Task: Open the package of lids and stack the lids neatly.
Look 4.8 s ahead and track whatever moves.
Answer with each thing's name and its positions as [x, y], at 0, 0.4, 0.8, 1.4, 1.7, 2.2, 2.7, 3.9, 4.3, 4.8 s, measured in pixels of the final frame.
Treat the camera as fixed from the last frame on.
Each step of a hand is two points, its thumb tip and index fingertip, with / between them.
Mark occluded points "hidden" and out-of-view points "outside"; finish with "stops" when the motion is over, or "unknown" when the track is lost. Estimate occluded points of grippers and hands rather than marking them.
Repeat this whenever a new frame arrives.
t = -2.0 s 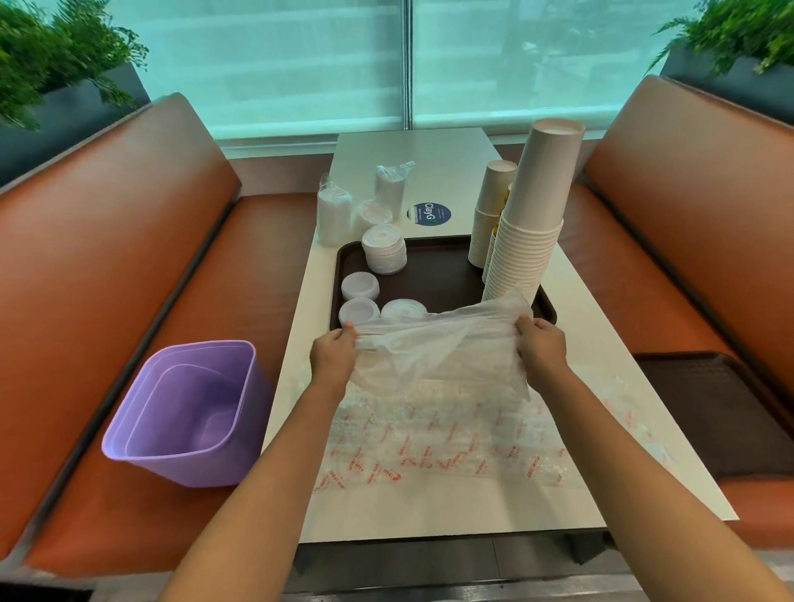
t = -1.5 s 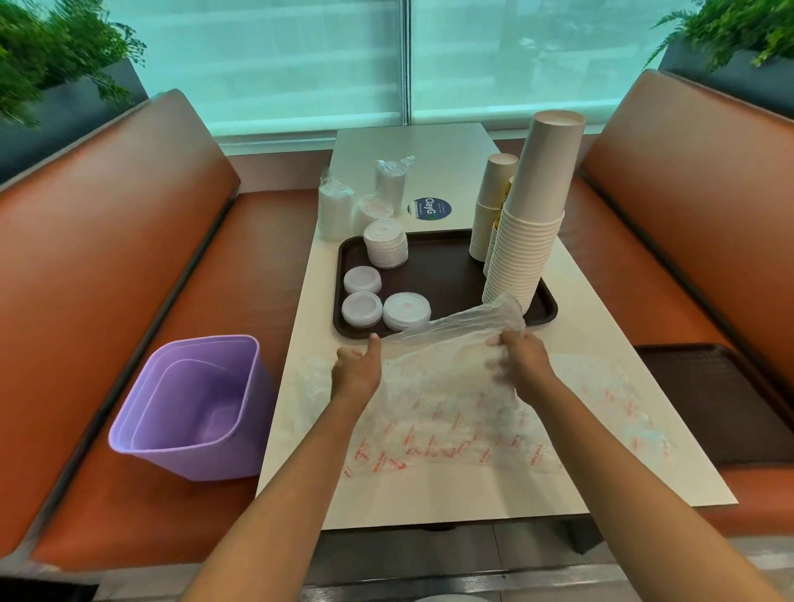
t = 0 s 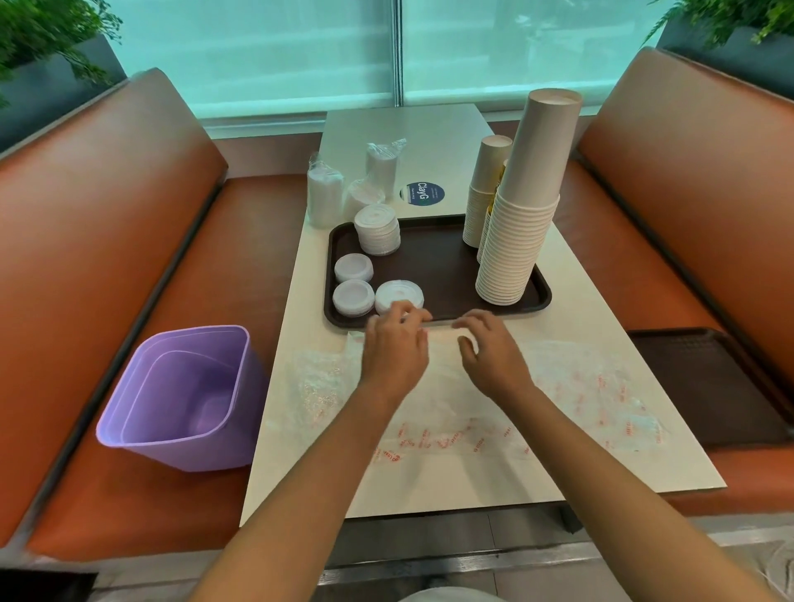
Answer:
translucent plastic bag: [440, 379] [426, 396] [432, 390] [416, 390] stops
short stack of small lids: [354, 268] [354, 268] [354, 268] [354, 268] [354, 268] [354, 268] [357, 266] [373, 267] stops
short stack of wide white lids: [398, 295] [398, 295] [398, 295] [398, 295] [398, 295] [398, 295] [393, 300] [406, 306] [412, 312] [412, 312]
left hand: [424, 330]/[424, 311] [420, 390]/[400, 351] [375, 365]/[353, 340] [356, 355]/[342, 338] [379, 328]/[378, 317] [366, 289]/[366, 281] [363, 267]/[350, 250] [365, 234]/[352, 221] [328, 174]/[304, 177] [329, 177]/[322, 190]
right hand: [458, 341]/[452, 324] [444, 384]/[444, 357] [485, 367]/[499, 340] [480, 362]/[488, 329] [465, 332]/[464, 313] [427, 306]/[423, 294] [382, 298]/[387, 275] [391, 278]/[397, 269] [394, 243]/[397, 229] [337, 176]/[339, 164]

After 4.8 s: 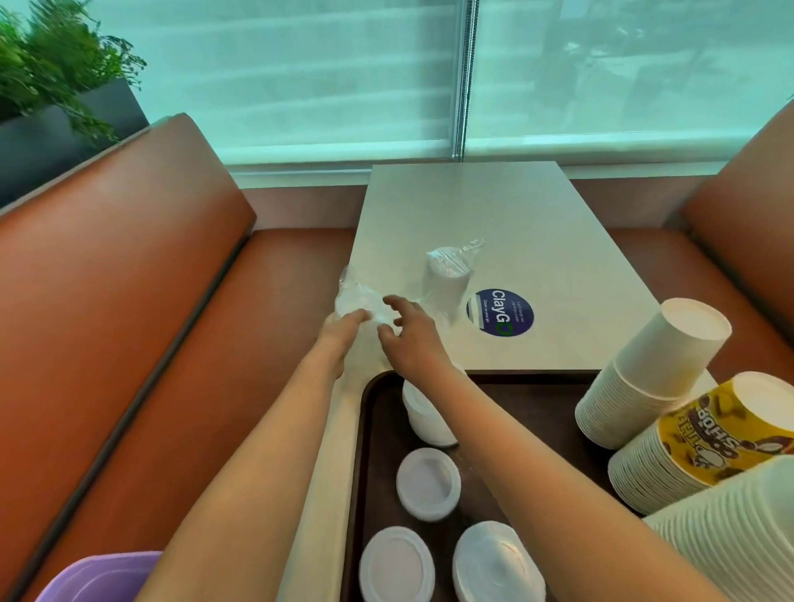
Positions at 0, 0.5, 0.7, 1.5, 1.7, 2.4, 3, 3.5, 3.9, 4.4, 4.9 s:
short stack of wide white lids: [496, 568] [496, 568] [496, 568] [491, 558] [489, 556] [520, 501] [550, 522] stops
clear plastic package of lids: [361, 305] [325, 331] [375, 365] [471, 531] [417, 505] [447, 508] [488, 531] [495, 536] [497, 540] [506, 550] [497, 531]
left hand: [368, 308]/[356, 316] [329, 341]/[330, 321] [375, 402]/[356, 333] [504, 555]/[470, 486] [448, 553]/[391, 467] [501, 570]/[424, 473] outside/[476, 523] outside/[460, 505] outside/[487, 543] outside/[462, 508] outside/[482, 536]
right hand: [381, 324]/[385, 296] [326, 341]/[339, 312] [376, 336]/[388, 333] [552, 521]/[539, 476] outside/[480, 546] [509, 519]/[503, 459] outside/[505, 512] outside/[504, 532] outside/[514, 527] outside/[541, 510] outside/[515, 530]

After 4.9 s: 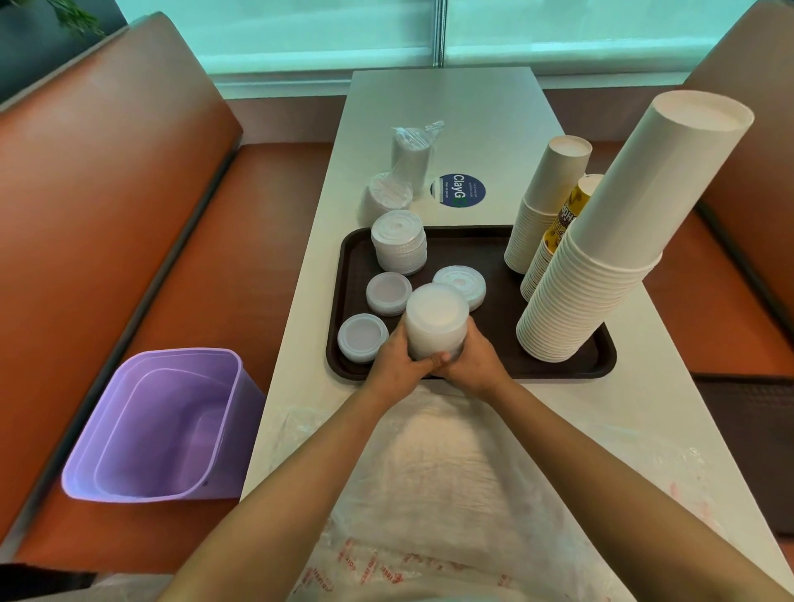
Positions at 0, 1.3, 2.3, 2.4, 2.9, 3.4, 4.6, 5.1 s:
clear plastic package of lids: [437, 323] [456, 326] [457, 332] [456, 337] [446, 335] [444, 334] [451, 332] [438, 341]
small bunch of white lids: hidden hidden [455, 309] [455, 306] [347, 301] [366, 330] [363, 327] hidden
left hand: [449, 359]/[422, 314] [463, 338]/[462, 293] [453, 326]/[455, 286] [444, 323]/[451, 287] [341, 299]/[321, 287] [355, 323]/[338, 313] [469, 335]/[471, 294] [456, 336]/[471, 299]
right hand: [420, 366]/[444, 307] [431, 352]/[457, 300] [427, 350]/[463, 297] [426, 348]/[464, 300] [428, 354]/[461, 301] [425, 354]/[461, 299] [422, 358]/[448, 304] [423, 362]/[450, 306]

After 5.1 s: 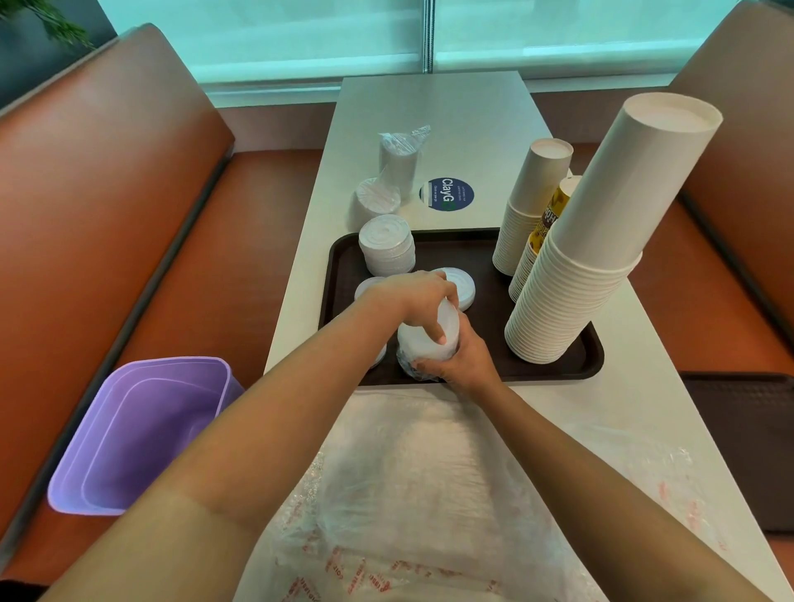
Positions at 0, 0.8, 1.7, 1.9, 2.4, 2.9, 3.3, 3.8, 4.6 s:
clear plastic package of lids: [427, 344] [429, 339] [428, 338] [428, 337] [428, 338] [436, 338] [451, 336] [454, 335] [452, 344]
small bunch of white lids: [442, 318] [353, 322] [362, 329] stops
left hand: [443, 339]/[458, 302] [341, 337]/[355, 314] [392, 358]/[331, 296] [398, 360]/[330, 303] [388, 353]/[333, 302] [443, 329]/[431, 292] [462, 340]/[431, 299] [471, 341]/[429, 290] [443, 331]/[439, 289]
right hand: [411, 366]/[438, 309] [415, 366]/[437, 311] [414, 366]/[436, 310] [414, 365]/[436, 309] [413, 365]/[437, 311] [405, 370]/[440, 323] [432, 368]/[463, 307] [427, 371]/[463, 327] [424, 374]/[460, 327]

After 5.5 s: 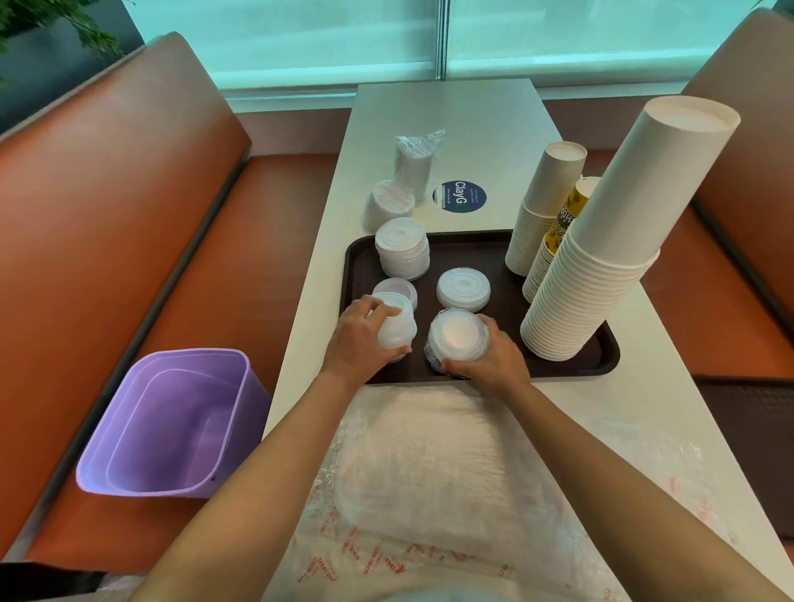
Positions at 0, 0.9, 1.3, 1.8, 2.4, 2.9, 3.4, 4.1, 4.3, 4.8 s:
clear plastic package of lids: [457, 340] [456, 340] [456, 339] [456, 339] [465, 342] [473, 340] [468, 338] [467, 339] [466, 338] [476, 343]
small bunch of white lids: hidden hidden hidden hidden hidden [470, 328] [465, 283] [390, 305] [390, 307] [384, 308]
left hand: [403, 356]/[392, 317] [412, 342]/[397, 290] [412, 343]/[397, 289] [412, 333]/[388, 284] [461, 319]/[469, 310] [474, 348]/[476, 301] [459, 290]/[459, 266] [388, 334]/[392, 301] [399, 339]/[391, 309] [469, 329]/[480, 312]

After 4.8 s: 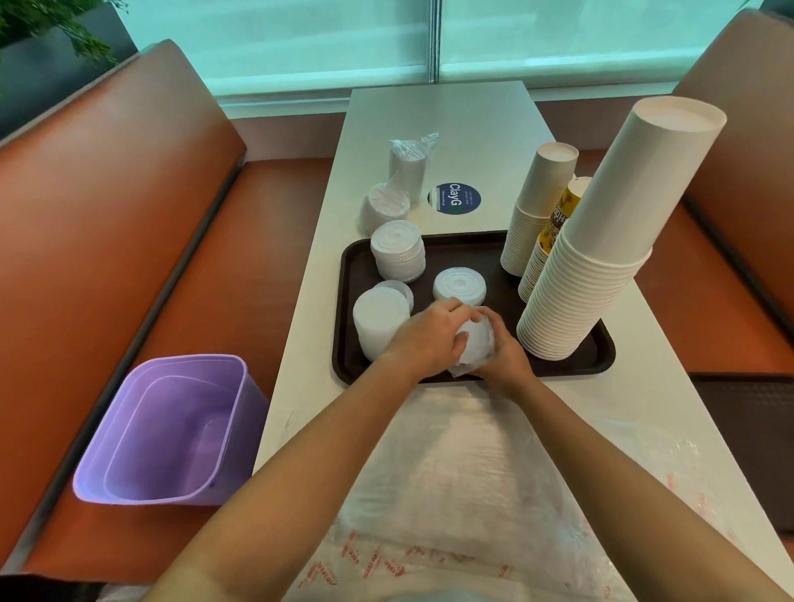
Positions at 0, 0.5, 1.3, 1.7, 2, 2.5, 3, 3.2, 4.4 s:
clear plastic package of lids: [473, 344] [480, 335] [460, 329] [470, 326] [471, 331] [468, 330] [465, 305] [469, 311] [469, 313]
small bunch of white lids: hidden [477, 322] [456, 309] [392, 258] [380, 292] [384, 303] [377, 307] stops
small bunch of white lids: hidden hidden hidden hidden hidden hidden [460, 306] [464, 315] [368, 244]
left hand: [466, 330]/[476, 312] [474, 339]/[477, 291] [451, 293]/[441, 275] [384, 254]/[381, 233] [369, 298]/[385, 279] [392, 330]/[388, 304] [460, 307]/[456, 265] [466, 316]/[457, 281] [366, 256]/[365, 224]
right hand: [449, 367]/[471, 308] [463, 357]/[480, 306] [479, 306]/[473, 298] [494, 314]/[487, 309] [495, 320]/[489, 315] [492, 320]/[486, 314] [486, 291]/[477, 282] [488, 289]/[478, 290] [499, 302]/[497, 297]

